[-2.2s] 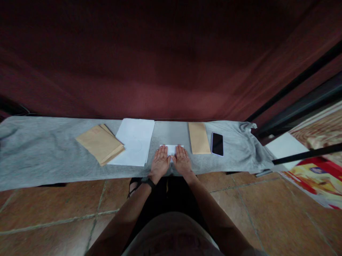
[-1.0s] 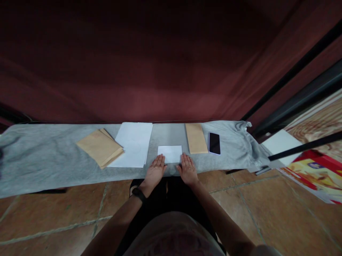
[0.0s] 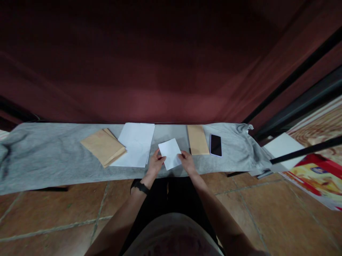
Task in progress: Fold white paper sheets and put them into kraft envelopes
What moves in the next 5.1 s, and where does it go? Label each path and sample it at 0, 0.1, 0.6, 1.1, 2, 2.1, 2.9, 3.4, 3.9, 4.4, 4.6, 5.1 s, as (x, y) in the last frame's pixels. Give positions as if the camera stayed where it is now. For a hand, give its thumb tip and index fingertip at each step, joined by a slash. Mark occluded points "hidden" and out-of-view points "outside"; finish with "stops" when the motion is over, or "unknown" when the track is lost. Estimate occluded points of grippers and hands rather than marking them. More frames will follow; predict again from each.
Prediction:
left hand: (166, 156)/(162, 149) (166, 157)/(161, 148) (172, 159)/(172, 151) (178, 156)/(180, 149) (178, 169)/(182, 160) (178, 173)/(182, 163) (177, 180)/(180, 168) (177, 180)/(180, 168) (175, 180)/(177, 167) (175, 171)/(174, 160) (183, 169)/(183, 158) (171, 150)/(172, 144)
right hand: (179, 154)/(176, 154) (180, 156)/(178, 153) (173, 170)/(172, 162) (174, 175)/(172, 165) (180, 173)/(177, 166) (181, 171)/(179, 165) (168, 157)/(165, 152) (171, 156)/(168, 149) (178, 167)/(175, 159) (181, 173)/(177, 163) stops

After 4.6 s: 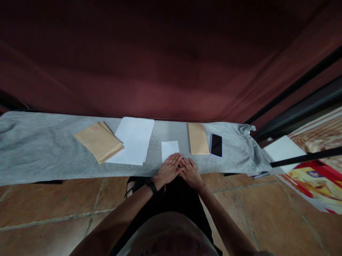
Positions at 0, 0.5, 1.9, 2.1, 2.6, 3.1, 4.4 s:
left hand: (182, 168)/(182, 157) (171, 147)/(172, 141) (177, 156)/(174, 147) (174, 157)/(169, 147) (169, 158)/(166, 147) (175, 168)/(176, 156) (167, 168)/(167, 155)
right hand: (180, 171)/(177, 163) (180, 170)/(177, 161) (175, 162)/(174, 151) (176, 159)/(178, 150) (179, 159)/(181, 150) (174, 163)/(176, 153) (177, 147)/(175, 146)

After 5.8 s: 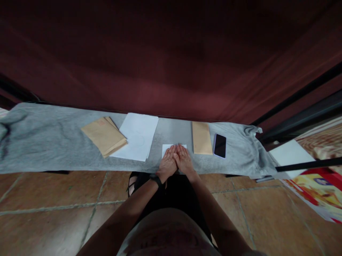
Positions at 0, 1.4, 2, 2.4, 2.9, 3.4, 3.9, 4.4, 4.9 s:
left hand: (176, 160)/(178, 149) (164, 165)/(172, 154) (171, 159)/(169, 148) (179, 159)/(179, 150) (187, 157)/(188, 147) (175, 155)/(172, 145) (173, 168)/(173, 156) (174, 172)/(173, 161) (174, 169)/(175, 159)
right hand: (175, 155)/(176, 147) (180, 164)/(183, 155) (177, 161)/(181, 151) (183, 166)/(184, 156) (186, 168)/(184, 160) (186, 168)/(184, 160) (181, 162)/(176, 156) (167, 154)/(163, 148) (182, 166)/(182, 157)

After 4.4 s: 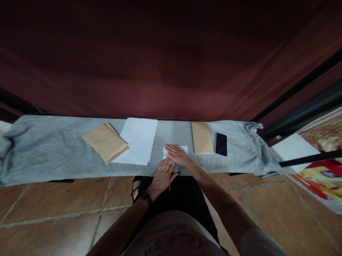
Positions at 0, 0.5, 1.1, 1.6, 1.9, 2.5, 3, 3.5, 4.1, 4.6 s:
left hand: (177, 173)/(175, 162) (176, 170)/(177, 160) (188, 157)/(189, 149) (171, 164)/(174, 158) (168, 163)/(174, 160) (168, 158)/(164, 149) (163, 159)/(163, 150) (173, 158)/(170, 149) (179, 157)/(177, 149) unknown
right hand: (168, 155)/(165, 150) (184, 167)/(183, 158) (188, 169)/(185, 161) (187, 166)/(184, 158) (184, 165)/(182, 158) (189, 150)/(186, 150) (176, 168)/(180, 156) stops

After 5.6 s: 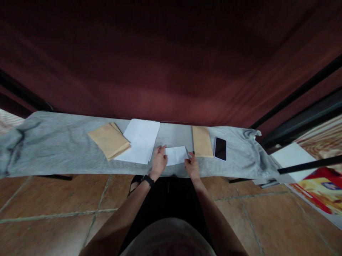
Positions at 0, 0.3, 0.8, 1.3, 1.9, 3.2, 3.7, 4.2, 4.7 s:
kraft envelope: (108, 140) (108, 140) (108, 140) (108, 140) (108, 140) (107, 139) (104, 137) (144, 141) (144, 142)
left hand: (165, 155)/(166, 146) (180, 161)/(178, 152) (172, 169)/(173, 156) (172, 169)/(169, 156) (175, 163)/(171, 153) (118, 153)/(119, 152) (112, 148)/(112, 148) (156, 154)/(157, 152) (156, 158)/(156, 152)
right hand: (186, 159)/(187, 153) (186, 160)/(186, 154) (187, 159)/(189, 154) (172, 160)/(172, 152) (176, 159)/(180, 150) (173, 162)/(175, 152) stops

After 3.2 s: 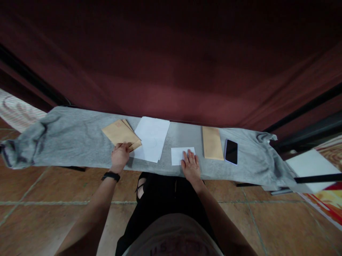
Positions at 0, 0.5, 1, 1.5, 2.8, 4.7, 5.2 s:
kraft envelope: (120, 135) (118, 134) (156, 139) (155, 140) (169, 159) (173, 163) (172, 164)
left hand: (130, 149)/(130, 149) (126, 145)/(126, 145) (167, 153)/(167, 152) (166, 157)/(166, 151) (173, 174)/(180, 151) (175, 174)/(188, 159) (174, 174)/(187, 157)
right hand: (183, 162)/(184, 152) (183, 162)/(184, 152) (183, 161)/(185, 152) (183, 161)/(184, 153) (189, 165)/(187, 164) unknown

